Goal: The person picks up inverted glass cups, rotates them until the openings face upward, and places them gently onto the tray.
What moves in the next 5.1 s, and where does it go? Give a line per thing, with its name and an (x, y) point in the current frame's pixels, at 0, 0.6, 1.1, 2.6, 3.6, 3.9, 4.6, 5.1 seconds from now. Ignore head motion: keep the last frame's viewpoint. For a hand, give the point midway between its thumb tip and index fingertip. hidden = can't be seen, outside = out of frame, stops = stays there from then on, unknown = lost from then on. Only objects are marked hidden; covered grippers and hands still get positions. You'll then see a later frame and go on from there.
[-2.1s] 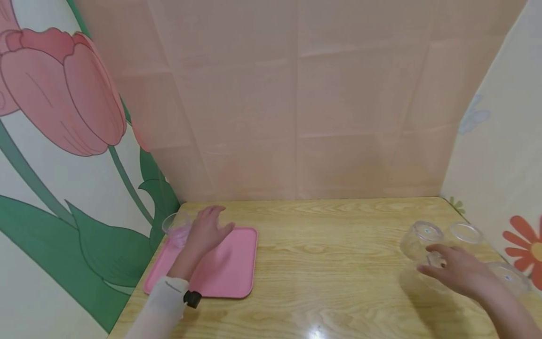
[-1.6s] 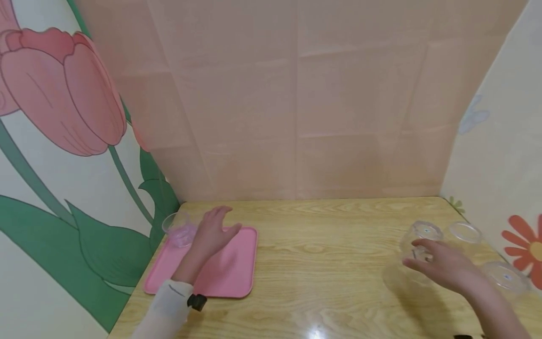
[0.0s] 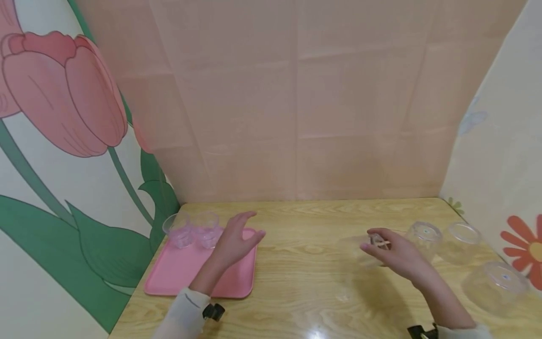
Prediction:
clear glass cup: (362, 250) (343, 246) (330, 242) (308, 238) (305, 240) (292, 238) (245, 235) (239, 236)
left hand: (270, 222) (282, 224) (289, 226) (307, 227) (310, 228) (299, 226) (261, 224) (256, 226)
right hand: (375, 239) (359, 234) (348, 231) (324, 228) (322, 233) (331, 233) (401, 218) (427, 222)

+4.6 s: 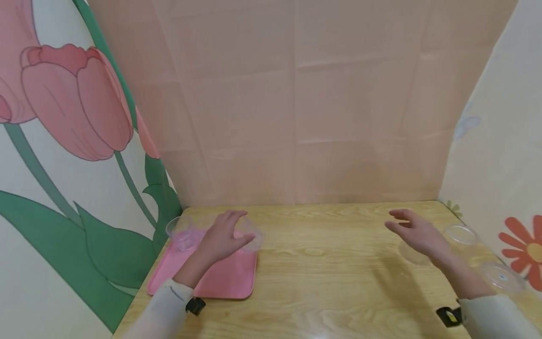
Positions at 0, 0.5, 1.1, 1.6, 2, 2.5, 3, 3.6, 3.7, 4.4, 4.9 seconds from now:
right hand: (398, 218) (423, 223) (421, 227) stops

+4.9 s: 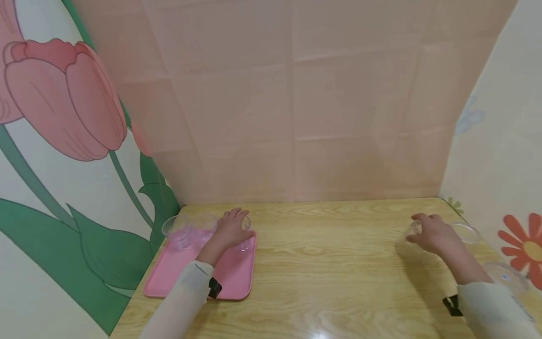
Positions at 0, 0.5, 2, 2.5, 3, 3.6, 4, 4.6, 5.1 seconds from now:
clear glass cup: (412, 239) (408, 238) (379, 240) (370, 241) (361, 242) (352, 241) (346, 242) (335, 241) (324, 242)
left hand: (262, 222) (262, 222) (268, 226) (271, 229) (276, 232) (285, 235) (290, 237) (293, 238) (298, 237)
right hand: (423, 228) (418, 225) (393, 225) (384, 227) (376, 229) (368, 230) (362, 230) (353, 230) (343, 231)

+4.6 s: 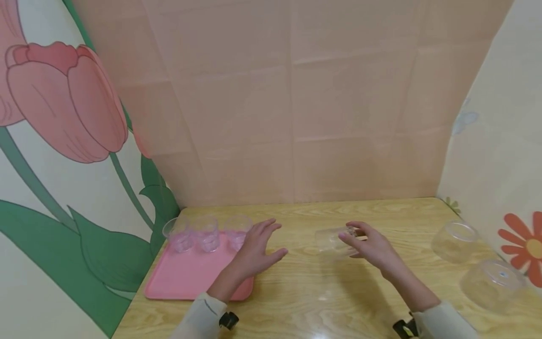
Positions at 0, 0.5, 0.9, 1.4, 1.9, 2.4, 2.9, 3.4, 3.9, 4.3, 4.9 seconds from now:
clear glass cup: (335, 241) (325, 242) (320, 242) (317, 241) (313, 240) (308, 239) (306, 239) (305, 241) (302, 242) (295, 244) (267, 249)
left hand: (294, 238) (299, 237) (305, 237) (310, 235) (311, 234) (311, 232) (310, 233) (309, 234) (308, 235) (303, 236) (278, 240)
right hand: (354, 230) (343, 231) (338, 230) (334, 228) (330, 228) (326, 228) (324, 228) (323, 230) (323, 231) (332, 229) (360, 227)

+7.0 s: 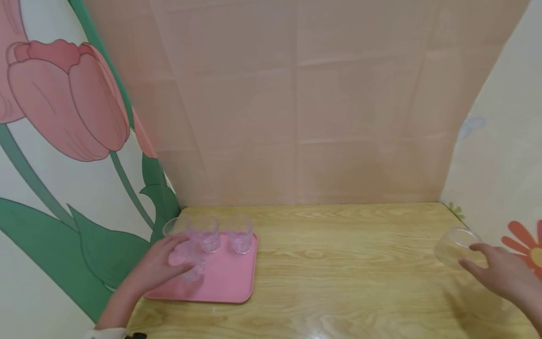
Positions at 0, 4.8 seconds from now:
clear glass cup: (188, 262) (168, 268)
left hand: (202, 251) (185, 253)

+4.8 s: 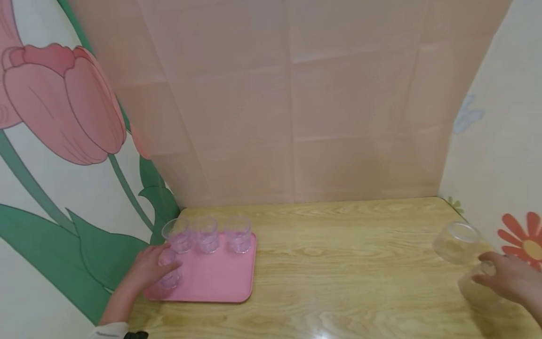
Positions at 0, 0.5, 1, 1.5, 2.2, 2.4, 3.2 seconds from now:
clear glass cup: hidden (468, 279) (452, 274) (430, 270) (413, 270) (408, 268) (395, 261)
left hand: (184, 254) (184, 247) (189, 244) (197, 240) (209, 237) (214, 236) (223, 234)

